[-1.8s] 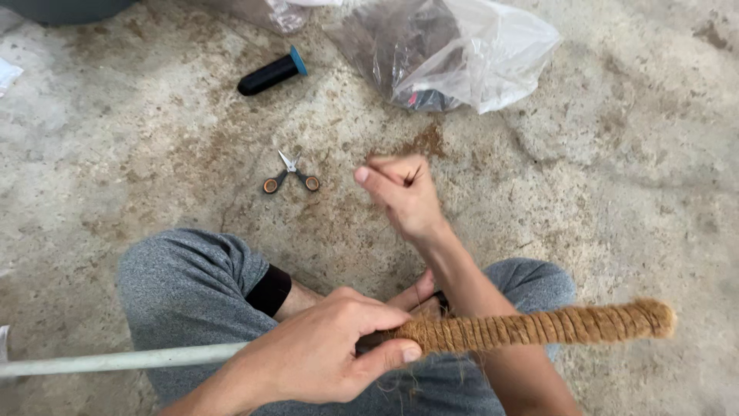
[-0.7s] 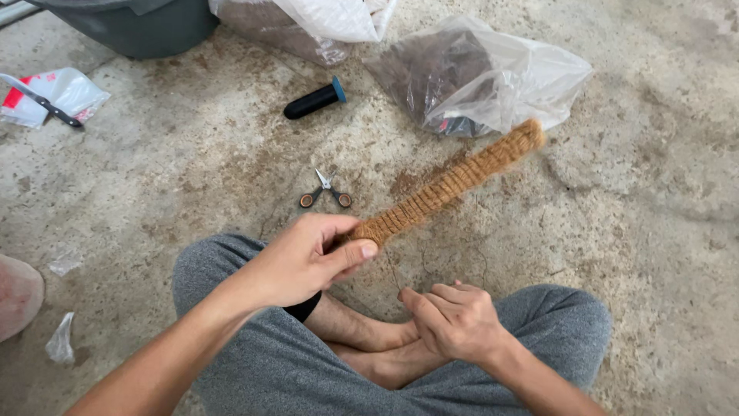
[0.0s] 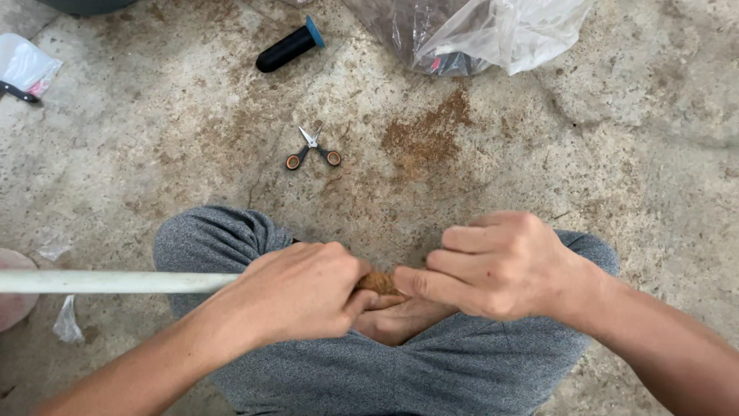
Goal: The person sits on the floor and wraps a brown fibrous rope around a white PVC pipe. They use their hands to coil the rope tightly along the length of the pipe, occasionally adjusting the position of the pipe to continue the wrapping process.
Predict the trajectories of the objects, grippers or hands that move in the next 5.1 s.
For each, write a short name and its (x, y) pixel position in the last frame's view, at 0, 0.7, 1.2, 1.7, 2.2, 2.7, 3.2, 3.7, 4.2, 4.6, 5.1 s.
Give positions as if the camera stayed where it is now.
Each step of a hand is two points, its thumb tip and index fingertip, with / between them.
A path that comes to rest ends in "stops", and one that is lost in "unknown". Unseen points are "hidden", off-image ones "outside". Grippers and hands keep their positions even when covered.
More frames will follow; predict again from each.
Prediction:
white PVC pipe wrapped in brown coir: (346, 281) (350, 295) (327, 277) (265, 233) (243, 217) (208, 201) (40, 217) (238, 210) (348, 204) (374, 187) (379, 176)
thin black thread: hidden hidden hidden (409, 184) hidden hidden hidden hidden (454, 179) hidden hidden
left hand: (360, 297)/(341, 299) (368, 314)/(361, 293) (333, 294)/(332, 279) (285, 249)/(278, 225) (263, 235)/(258, 216) (237, 219)/(227, 195) (56, 227)/(63, 208) (253, 218)/(270, 208) (363, 205)/(379, 193) (388, 187)/(393, 184) (393, 183)/(387, 172)
right hand: (415, 275)/(418, 269) (375, 257)/(369, 270) (415, 212)/(407, 212) (514, 153)/(512, 142) (505, 361)/(490, 339) (411, 226)/(413, 172) (538, 179)/(527, 197) (432, 169)/(415, 132) (465, 141)/(461, 141) (481, 154)/(461, 174) (398, 191)/(402, 182)

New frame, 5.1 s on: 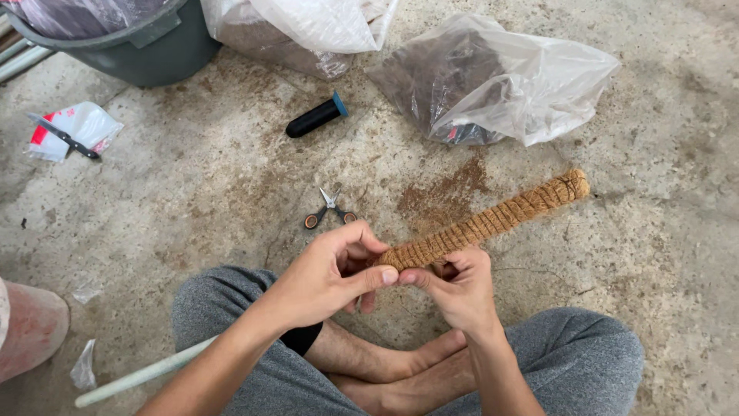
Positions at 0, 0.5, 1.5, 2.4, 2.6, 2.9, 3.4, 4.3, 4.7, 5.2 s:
white PVC pipe wrapped in brown coir: (381, 265) (360, 252) (383, 415) (364, 339) (352, 297) (339, 282) (339, 297) (342, 359) (358, 391) (350, 389)
thin black thread: hidden hidden hidden hidden (455, 318) (406, 319) (382, 350) hidden hidden hidden
left hand: (394, 274)/(390, 260) (377, 263)/(374, 233) outside (378, 342)/(383, 359) (359, 289)/(363, 313) (353, 283)/(343, 312) (347, 320)/(343, 302) (339, 382)/(329, 382) (363, 410)/(376, 379) (344, 408)/(378, 371)
right hand: (403, 272)/(408, 263) (453, 247)/(435, 251) (510, 191)/(486, 220) (451, 260)/(437, 270) (469, 310)/(458, 316) (405, 403)/(411, 392) outside (438, 306)/(432, 318) (414, 284)/(414, 308) (402, 280)/(394, 301)

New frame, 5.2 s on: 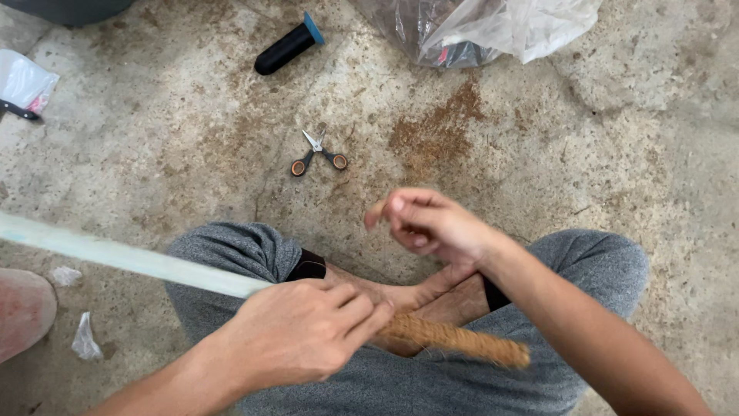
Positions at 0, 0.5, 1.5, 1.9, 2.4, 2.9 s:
white PVC pipe wrapped in brown coir: (352, 317) (275, 266) (356, 216) (373, 204) (384, 197) (381, 191)
thin black thread: hidden (421, 209) (486, 197) (526, 190) stops
left hand: (348, 335)/(379, 296) (259, 294)/(280, 247) (380, 227)/(392, 182) (383, 198)/(409, 188) (391, 191)/(403, 188) (392, 196)/(382, 189)
right hand: (394, 205)/(387, 227) (556, 173)/(552, 186) (439, 200)/(422, 183) (556, 167)/(521, 214) (446, 172)/(442, 185) (413, 189)/(420, 186)

